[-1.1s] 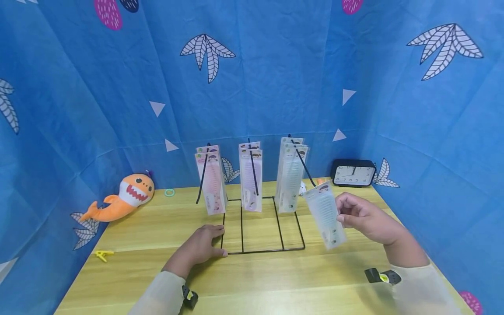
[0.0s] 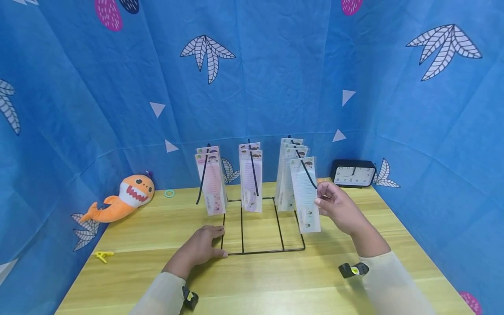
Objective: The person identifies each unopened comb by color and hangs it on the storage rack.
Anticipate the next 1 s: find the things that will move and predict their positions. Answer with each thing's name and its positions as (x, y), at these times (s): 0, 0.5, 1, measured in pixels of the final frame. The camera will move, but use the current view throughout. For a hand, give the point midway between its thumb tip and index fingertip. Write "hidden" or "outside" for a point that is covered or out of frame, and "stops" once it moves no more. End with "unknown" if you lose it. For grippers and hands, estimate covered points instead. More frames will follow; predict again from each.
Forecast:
right hand: (317, 196) (308, 190) unknown

